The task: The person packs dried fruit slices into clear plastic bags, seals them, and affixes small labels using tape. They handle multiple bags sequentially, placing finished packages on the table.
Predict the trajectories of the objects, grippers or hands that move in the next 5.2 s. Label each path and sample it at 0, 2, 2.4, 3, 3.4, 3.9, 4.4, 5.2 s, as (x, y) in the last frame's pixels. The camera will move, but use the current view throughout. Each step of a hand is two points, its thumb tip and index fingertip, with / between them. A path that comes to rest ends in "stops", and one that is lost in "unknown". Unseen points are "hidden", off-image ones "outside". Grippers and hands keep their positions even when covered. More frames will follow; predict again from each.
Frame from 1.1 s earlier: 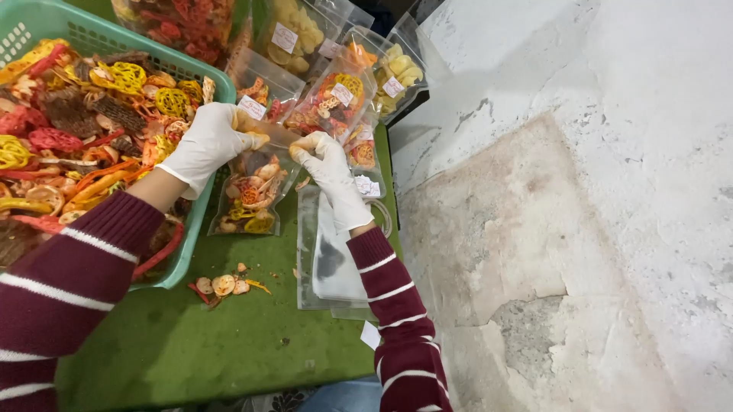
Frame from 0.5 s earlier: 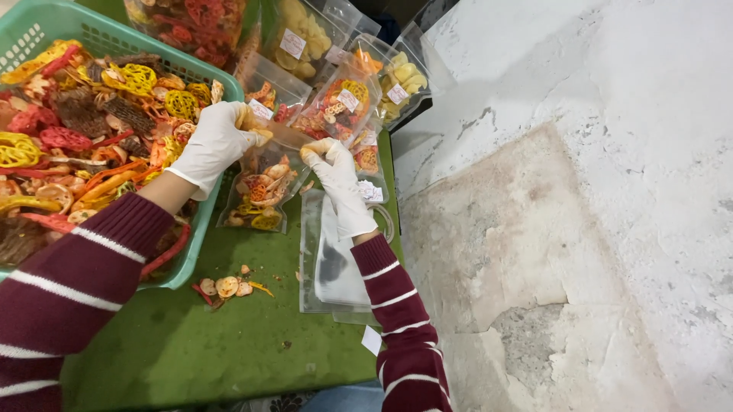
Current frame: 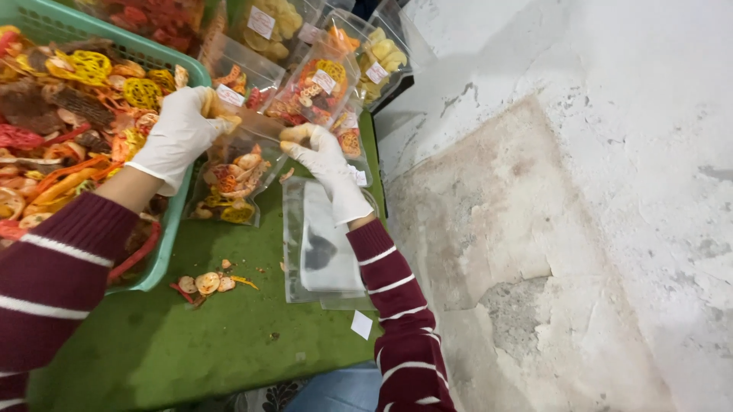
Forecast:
clear bag of colorful dried snacks: (237, 172) hidden (235, 178) (242, 181) (243, 175) (243, 176) (251, 192) (252, 199)
small white paper label: (362, 325) (373, 299) (366, 243) (241, 191) (236, 184) (241, 180) (252, 181) (270, 181)
right hand: (285, 142)/(290, 129) (376, 307)/(381, 305) (373, 242)/(369, 237) (262, 185)/(245, 176) (245, 180)/(241, 171) (250, 176)/(248, 167) (254, 176)/(254, 164) (267, 167)/(272, 154)

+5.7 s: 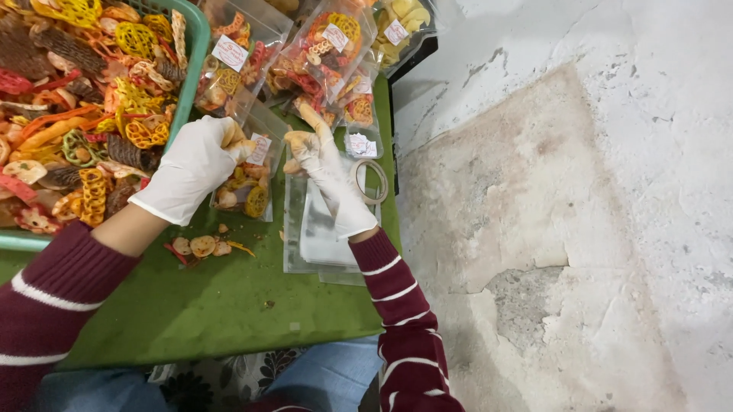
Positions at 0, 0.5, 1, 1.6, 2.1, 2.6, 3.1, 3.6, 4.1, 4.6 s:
small white paper label: (258, 149) (261, 152) (252, 161) (251, 160) (258, 157) (327, 196) (414, 244) (379, 283) stops
small white label with red logo: (392, 288) (392, 288) (392, 288) (392, 288) (392, 288) (392, 288) (392, 288) (392, 288) (393, 288) (411, 263)
small white label with lines of text: (390, 272) (390, 272) (390, 272) (390, 272) (390, 272) (390, 272) (390, 272) (390, 272) (390, 271) (411, 250)
left hand: (251, 149)/(238, 153) (245, 149)/(237, 149) (227, 192)/(223, 156) (232, 188)/(226, 155) (237, 170)/(226, 147) (249, 161)/(229, 150) (247, 162)/(222, 145) (249, 163)/(220, 148) (248, 166)/(222, 144) (249, 163)/(226, 154)
right hand: (288, 140)/(298, 113) (275, 158)/(272, 159) (267, 166)/(271, 167) (266, 167)/(277, 161) (276, 158)/(280, 158) (333, 193)/(333, 190) (435, 249)/(436, 249) (409, 288)/(407, 254) (394, 275)/(401, 269) (420, 251)/(427, 252)

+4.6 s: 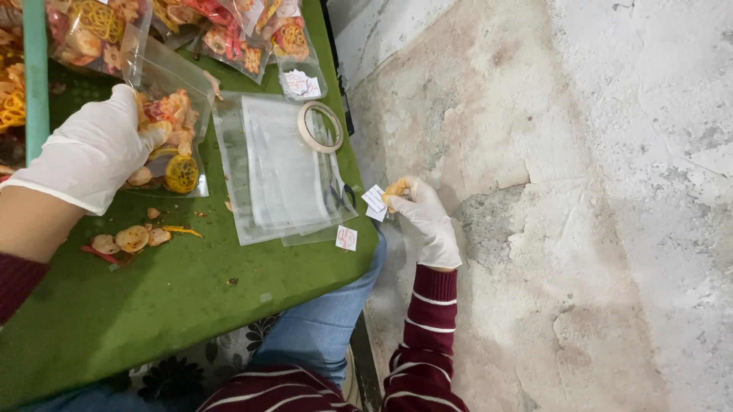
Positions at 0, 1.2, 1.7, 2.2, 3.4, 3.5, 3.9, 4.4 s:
clear bag of colorful dried snacks: (170, 126) (155, 125) stops
small white label with red logo: (377, 212) hidden hidden (261, 156) (220, 123) (211, 124) (187, 123) (179, 122)
small white label with lines of text: (374, 198) (333, 156) (356, 152) (338, 227) hidden hidden hidden hidden
left hand: (161, 130)/(127, 122) (316, 193)/(304, 182) (297, 191)/(282, 188) (276, 165)/(267, 156) (189, 139)/(175, 132) (182, 132)/(170, 129) (148, 111)/(128, 112) (127, 138)/(109, 109)
right hand: (385, 197)/(391, 197) (344, 163)/(348, 168) (363, 155)/(374, 163) (349, 223)/(355, 191) (244, 119)/(244, 120) (237, 123)/(235, 123) (216, 120)/(215, 123) (207, 121)/(200, 119)

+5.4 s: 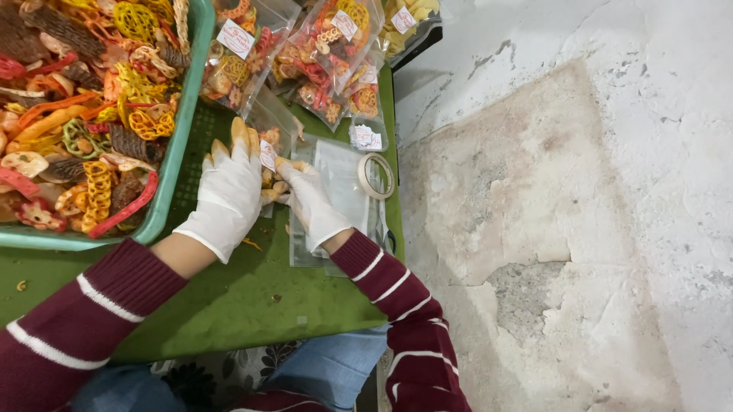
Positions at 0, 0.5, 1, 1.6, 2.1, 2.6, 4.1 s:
clear bag of colorful dried snacks: (263, 152) (265, 152) (263, 155) (265, 154) (266, 156) (275, 163) outside
small white label with red logo: (267, 156) (270, 155) (271, 155) (267, 156) (265, 156) (279, 160) outside
left hand: (274, 199)/(247, 135) (268, 192)/(246, 135) (273, 191)/(247, 138) (275, 190)/(247, 137) (274, 181)/(247, 128) (281, 176)/(218, 103) (285, 171)/(241, 120)
right hand: (277, 162)/(282, 169) (278, 166)/(291, 159) (301, 187)/(334, 148) (284, 181)/(309, 145) (289, 180)/(307, 149) (299, 167)/(319, 156) outside

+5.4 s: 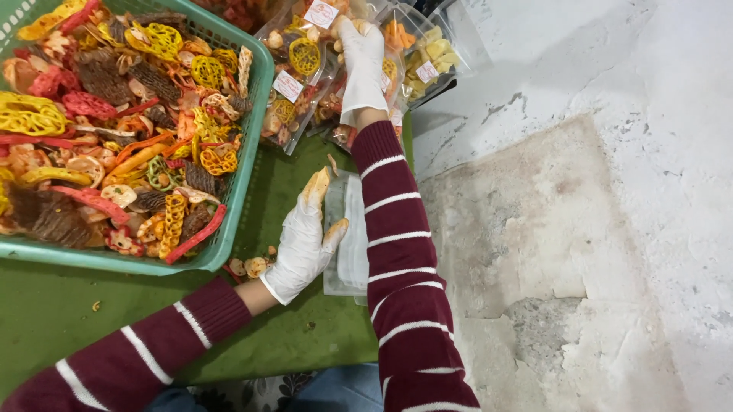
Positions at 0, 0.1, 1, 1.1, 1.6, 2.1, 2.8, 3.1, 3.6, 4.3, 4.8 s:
clear bag of colorful dried snacks: (309, 34) (308, 35) (312, 35) (312, 34) (323, 31) (320, 165) (309, 194) (305, 193) (302, 197) (308, 201) (310, 196)
small white label with red logo: (321, 14) (320, 15) (310, 21) (311, 22) (309, 18) (306, 185) (306, 205) (302, 203) (317, 197) (317, 203) (312, 194)
left hand: (344, 217)/(323, 176) (344, 217)/(324, 176) (344, 219)/(326, 178) (344, 219)/(326, 176) (349, 203)/(327, 163) (304, 172)/(283, 118) (291, 206)/(280, 159) (290, 211)/(277, 159) (276, 203)/(269, 163) (298, 201)/(312, 184) (308, 214)/(316, 199)
right hand: (338, 22)/(337, 33) (336, 22)/(341, 31) (324, 28)/(336, 42) (334, 20)/(349, 32) (363, 23)/(373, 25) (346, 166)/(356, 160) (293, 220)/(315, 180) (292, 217)/(312, 176) (315, 194)/(320, 155) (312, 187)/(297, 160) (312, 190)/(301, 157)

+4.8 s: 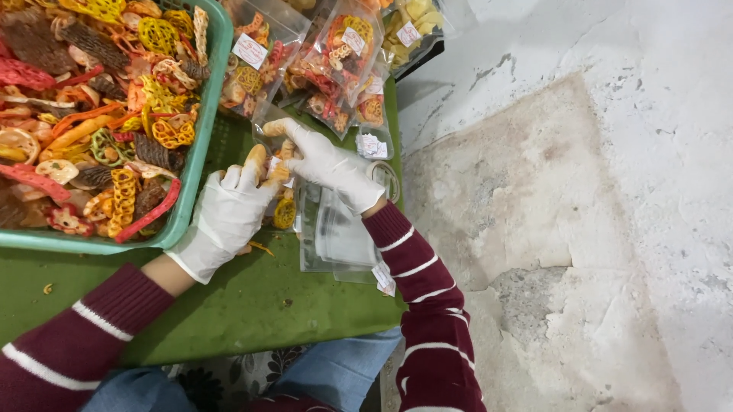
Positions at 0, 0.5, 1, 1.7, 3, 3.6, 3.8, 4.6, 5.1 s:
clear bag of colorful dried snacks: (276, 172) (283, 168) (280, 166) (279, 168) (284, 169) (292, 167) stops
roll of tape: (384, 182) (384, 182) (384, 181) (377, 176) (467, 195) (366, 192) (337, 178) (326, 175) (342, 162)
left hand: (273, 190)/(281, 174) (269, 202)/(278, 179) (243, 231)/(275, 184) (247, 240)/(276, 182) (276, 214)/(288, 172) (334, 195)/(338, 162) (330, 181)/(325, 170) (315, 175)/(301, 170) (314, 185)/(305, 149)
right hand: (280, 165)/(265, 129) (355, 177)/(404, 107) (373, 204)/(379, 194) (395, 197)/(391, 191) (457, 194)/(473, 193) (398, 194)/(368, 182) (362, 189)/(349, 183) (328, 189)/(336, 152) (369, 164)/(363, 158)

